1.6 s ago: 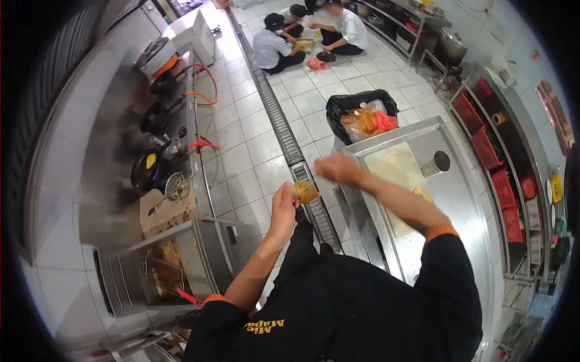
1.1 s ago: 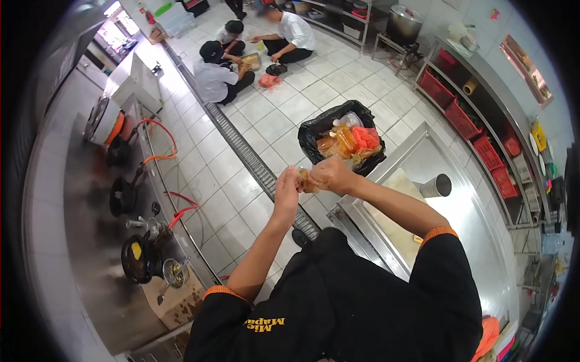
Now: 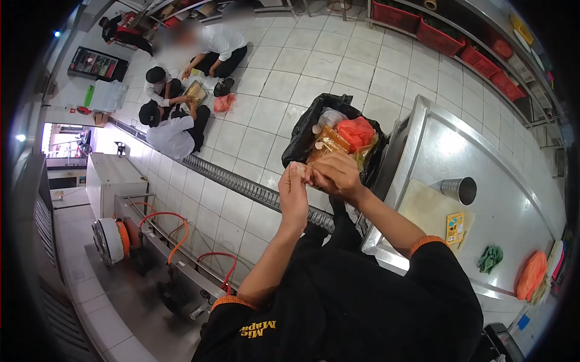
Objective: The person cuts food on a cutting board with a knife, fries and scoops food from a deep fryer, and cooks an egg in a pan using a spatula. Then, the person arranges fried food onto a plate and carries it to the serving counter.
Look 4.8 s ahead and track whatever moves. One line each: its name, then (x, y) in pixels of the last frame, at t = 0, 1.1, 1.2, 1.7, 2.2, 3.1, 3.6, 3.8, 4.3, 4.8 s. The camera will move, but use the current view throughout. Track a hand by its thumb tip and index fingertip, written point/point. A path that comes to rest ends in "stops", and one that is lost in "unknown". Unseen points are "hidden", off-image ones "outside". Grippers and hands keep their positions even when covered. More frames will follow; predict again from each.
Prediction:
clear plastic bag of yellow food: (308, 174) (310, 156) (316, 154) (325, 162) (326, 165) (330, 156) hidden hidden hidden hidden
left hand: (294, 163)/(304, 178) (298, 130)/(309, 125) (303, 130)/(313, 125) (329, 150)/(325, 148) (326, 149)/(322, 152) (336, 154)/(327, 156) stops
right hand: (316, 171)/(317, 167) (306, 155)/(303, 153) (317, 145)/(309, 148) (329, 151)/(318, 152) (336, 158)/(326, 157) (334, 156)/(327, 160) (338, 155)/(326, 158) stops

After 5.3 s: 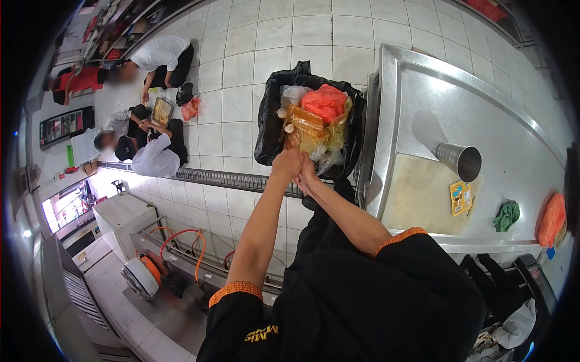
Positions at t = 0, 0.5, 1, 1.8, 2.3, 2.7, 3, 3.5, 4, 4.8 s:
clear plastic bag of yellow food: hidden hidden (282, 189) outside outside outside (362, 356) (367, 358) outside (288, 341)
wire fryer basket with red handle: hidden hidden hidden outside outside (349, 357) (346, 359) (345, 351) stops
left hand: (303, 151)/(297, 154) (302, 150)/(297, 153) (276, 193)/(279, 192) outside outside (359, 349)/(360, 351) (357, 353)/(360, 353) (387, 353)/(388, 350) (417, 335)/(420, 330) (405, 336)/(403, 335)
right hand: (304, 151)/(293, 160) (305, 148)/(293, 156) (286, 191)/(287, 183) outside outside outside (359, 361)/(358, 357) outside/(362, 360) outside (297, 339)/(293, 336)

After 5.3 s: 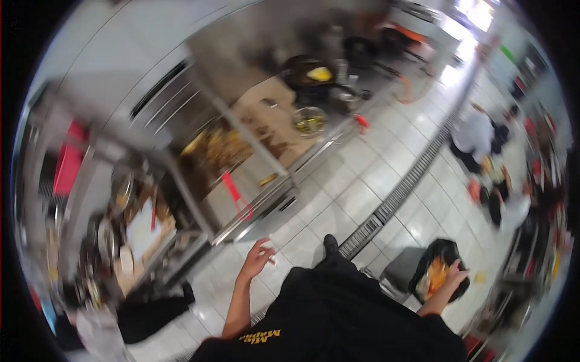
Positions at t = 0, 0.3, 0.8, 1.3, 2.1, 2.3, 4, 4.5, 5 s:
clear plastic bag of yellow food: (479, 277) hidden hidden hidden hidden hidden (522, 80) (522, 80) hidden
left hand: (272, 251)/(269, 241) (252, 263)/(247, 254) (199, 291)/(196, 284) (184, 267)/(180, 258) (193, 186)/(170, 189) (216, 169)/(188, 175) unknown
right hand: (463, 259)/(461, 255) (282, 200)/(283, 188) (216, 201)/(219, 203) (219, 205)/(223, 207) (330, 136)/(336, 136) (322, 128)/(324, 137) unknown

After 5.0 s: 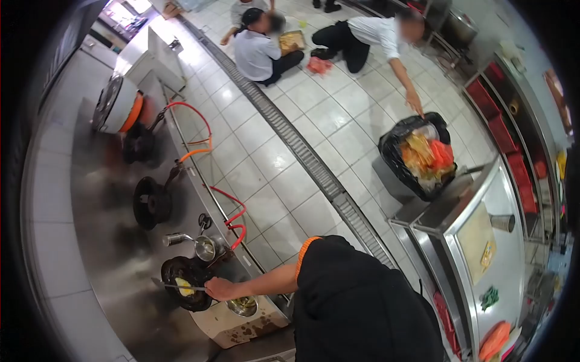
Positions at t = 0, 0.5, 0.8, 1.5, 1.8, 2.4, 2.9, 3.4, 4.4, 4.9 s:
long metal spatula: hidden (217, 296) (232, 276) (269, 239) (264, 239) (247, 285) (189, 285) (193, 273) (181, 286) (193, 291)

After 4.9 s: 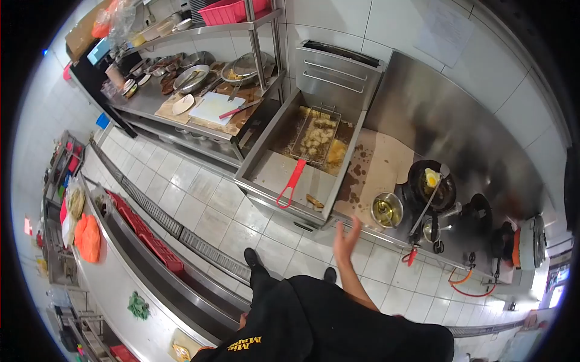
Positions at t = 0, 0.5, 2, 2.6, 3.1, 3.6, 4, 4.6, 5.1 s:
wire fryer basket with red handle: (315, 140) (313, 135) (304, 134) (301, 133) (306, 133) (307, 137) (312, 134) stops
round mesh strainer with long handle: (249, 66) (249, 66) (249, 66) (249, 66) (245, 64) (211, 83) (215, 59) (174, 68) (179, 68)
left hand: (253, 310)/(245, 305) (179, 246)/(177, 243) (181, 187)/(182, 185) (205, 123)/(217, 126) (228, 79)/(229, 85) (184, 122)/(192, 128) (190, 95)/(198, 100) (154, 96)/(160, 100) (165, 97)/(171, 101)
right hand: (342, 221)/(353, 215) (277, 170)/(277, 176) (265, 173)/(268, 176) (253, 162)/(252, 168) (266, 159)/(264, 163) (270, 163)/(270, 164) (235, 144)/(246, 136) (198, 88)/(203, 85) (206, 92)/(213, 87)

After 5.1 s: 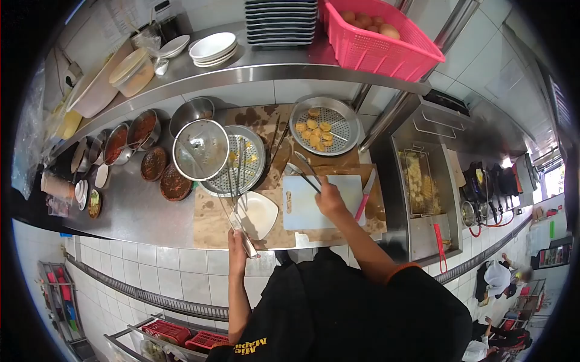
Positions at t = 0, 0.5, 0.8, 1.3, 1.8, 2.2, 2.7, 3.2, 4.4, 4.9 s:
metal tongs: (305, 172) (339, 135) (348, 138) (345, 149) (341, 136) (329, 168) (329, 132) (327, 163) (356, 146) (345, 145)
white square plate: (256, 215) (256, 215) (256, 215) (248, 219) (240, 206) (307, 169) (293, 171) (283, 195) (290, 188) (297, 181)
round golden fried piece: hidden hidden hidden hidden (334, 121) (314, 156) (308, 157) (302, 158) (285, 172) (293, 166)
round golden fried piece: hidden hidden hidden hidden (312, 126) (312, 126) (308, 123) (279, 193) (284, 190) (291, 182)
left hand: (235, 231)/(244, 228) (224, 236)/(229, 230) (237, 231)/(235, 230) (227, 227)/(227, 225) (216, 232)/(206, 215) (283, 172)/(273, 163) (268, 178)/(264, 167) (258, 206)/(255, 193) (264, 195)/(260, 183) (271, 185)/(269, 174)
right hand: (316, 191)/(320, 178) (355, 148)/(353, 136) (360, 152)/(356, 141) (359, 160)/(357, 147) (354, 148)/(352, 140) (351, 180)/(348, 168) (342, 144)/(341, 136) (341, 176)/(340, 165) (367, 152)/(368, 147) (369, 153)/(368, 154)

